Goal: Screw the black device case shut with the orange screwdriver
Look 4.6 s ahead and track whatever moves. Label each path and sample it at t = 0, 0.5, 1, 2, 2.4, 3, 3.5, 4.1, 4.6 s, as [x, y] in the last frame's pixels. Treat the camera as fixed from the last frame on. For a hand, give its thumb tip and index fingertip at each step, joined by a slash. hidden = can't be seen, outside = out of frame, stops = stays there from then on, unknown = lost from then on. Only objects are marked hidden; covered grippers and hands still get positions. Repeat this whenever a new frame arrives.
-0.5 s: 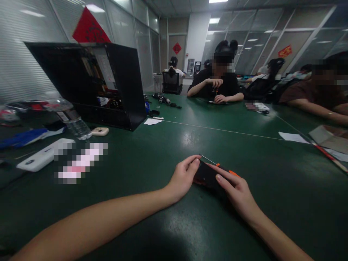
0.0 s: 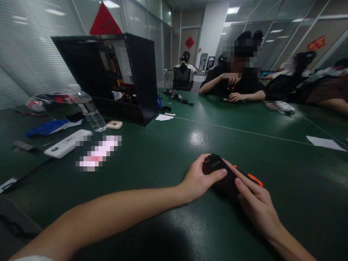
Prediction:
black device case body: [222, 179] [222, 176] [209, 170] [210, 170] [210, 170] [213, 174] stops
black device cover plate: [223, 176] [224, 173] [210, 167] [213, 170] [213, 169] [217, 174] [218, 173] [219, 173] [220, 174]
orange and black screwdriver: [244, 175] [244, 175] [244, 174] [284, 198] [284, 195] [286, 188] [282, 184] [281, 186] [290, 189]
left hand: [226, 172]/[220, 160] [235, 185]/[228, 165] [215, 165]/[212, 164] [221, 172]/[214, 162] [220, 171]/[213, 160] [223, 175]/[216, 161] stops

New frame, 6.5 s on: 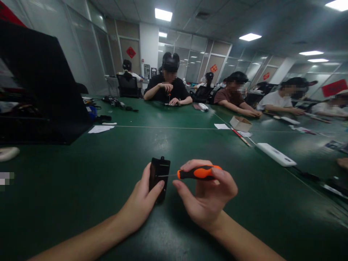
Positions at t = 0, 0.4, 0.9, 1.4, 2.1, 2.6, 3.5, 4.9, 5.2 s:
black device case body: [159, 181] [157, 179] [138, 167] [138, 165] [124, 160] [123, 160] [137, 160] [158, 179] [158, 179]
black device cover plate: [162, 180] [160, 179] [138, 165] [138, 162] [126, 157] [125, 157] [138, 158] [159, 174] [159, 174]
orange and black screwdriver: [192, 174] [191, 178] [181, 178] [177, 188] [165, 181] [164, 183] [170, 180] [174, 171] [174, 171]
left hand: [162, 179]/[159, 162] [162, 178]/[160, 163] [140, 160]/[143, 162] [140, 159]/[142, 160] [126, 155]/[125, 153] [127, 155]/[124, 153] [132, 155]/[138, 153] outside outside
right hand: [180, 180]/[212, 172] [177, 185]/[206, 185] [176, 180]/[183, 176] [173, 191]/[173, 198] [163, 188]/[162, 177] [155, 181]/[153, 189] [157, 186]/[159, 178] [157, 187]/[164, 178] unknown

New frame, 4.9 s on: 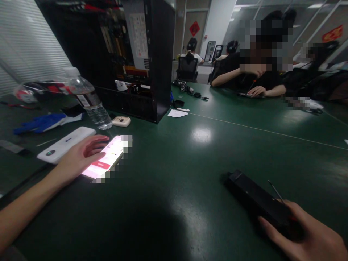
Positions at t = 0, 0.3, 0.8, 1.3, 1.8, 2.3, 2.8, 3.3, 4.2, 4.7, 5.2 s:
black device case body: [261, 204] [261, 204] [261, 204] [260, 205] [260, 205] [259, 205] [259, 204] [260, 206] [298, 207] [244, 168] [255, 174]
black device cover plate: [263, 198] [262, 198] [262, 199] [262, 199] [261, 200] [261, 199] [261, 199] [262, 200] [303, 201] [248, 166] [263, 172]
orange and black screwdriver: [285, 206] [285, 206] [285, 206] [285, 206] [285, 206] [285, 206] [285, 206] [285, 206] [285, 206] [299, 213] [295, 217]
left hand: [106, 152]/[106, 137] [101, 154]/[104, 135] [106, 154]/[107, 137] [105, 149]/[106, 136] [104, 163]/[106, 137] [106, 144]/[107, 136] [116, 153]/[111, 137] [109, 152]/[109, 137] [312, 205]/[280, 178] [253, 167]/[249, 169] [277, 179]/[266, 180]

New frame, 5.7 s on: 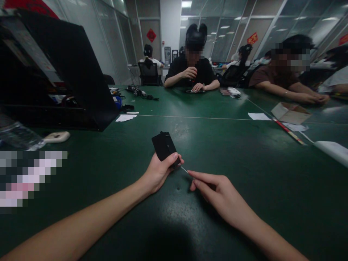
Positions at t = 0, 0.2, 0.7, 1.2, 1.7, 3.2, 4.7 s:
black device case body: [166, 150] [166, 150] [167, 151] [172, 155] [176, 161] [169, 158] [180, 170]
black device cover plate: [172, 148] [171, 148] [173, 149] [178, 153] [182, 160] [170, 156] [183, 170]
orange and black screwdriver: [197, 182] [203, 195] [199, 180] [197, 185] [198, 204] [206, 177] [201, 188]
left hand: [180, 153]/[179, 155] [176, 150]/[177, 153] [181, 154]/[180, 156] [183, 159]/[182, 160] [184, 165]/[188, 165] [166, 146]/[179, 154] [182, 164]/[173, 148]
right hand: [195, 181]/[184, 176] [192, 181]/[181, 173] [200, 181]/[186, 173] [196, 184]/[183, 174] [182, 185]/[181, 197] [201, 178]/[197, 171] [193, 173]/[184, 163]

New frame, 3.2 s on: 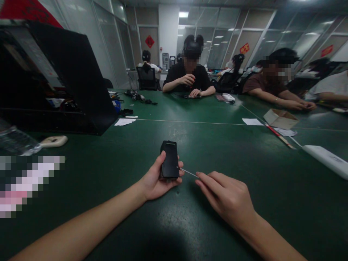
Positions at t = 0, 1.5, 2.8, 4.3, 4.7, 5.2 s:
black device case body: [169, 162] [179, 174] [189, 179] [181, 175] [182, 176] [185, 175]
black device cover plate: [170, 160] [183, 174] [195, 180] [222, 182] [213, 178] [194, 178]
orange and black screwdriver: [204, 181] [200, 191] [200, 165] stops
left hand: [167, 151]/[178, 158] [182, 168]/[173, 153] [191, 180]/[181, 160] [181, 162]/[195, 175] [188, 167]/[187, 161] [196, 189]/[190, 160]
right hand: [200, 182]/[196, 175] [193, 177]/[183, 167] [190, 186]/[191, 165] [219, 164]/[198, 162] [215, 170]/[203, 158] [198, 181]/[196, 175]

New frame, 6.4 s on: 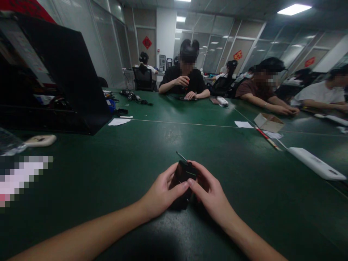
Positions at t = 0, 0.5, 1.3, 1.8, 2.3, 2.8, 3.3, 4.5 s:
black device case body: [182, 184] [185, 181] [183, 175] [185, 180] [187, 182] [186, 182] [186, 181] [189, 183]
black device cover plate: [187, 186] [189, 183] [184, 175] [186, 180] [188, 182] [187, 183] [187, 182] [190, 180]
left hand: [189, 182]/[191, 164] [191, 187]/[194, 167] [188, 181]/[186, 165] [184, 177]/[187, 167] [186, 180]/[190, 170] [190, 185]/[191, 169] [190, 180]/[191, 168] [183, 174]/[194, 171]
right hand: [187, 179]/[187, 162] [192, 174]/[192, 163] [203, 166]/[191, 161] [199, 166]/[191, 168] [199, 168]/[193, 171] [197, 169]/[192, 173] [197, 168]/[192, 172] [201, 166]/[196, 173]

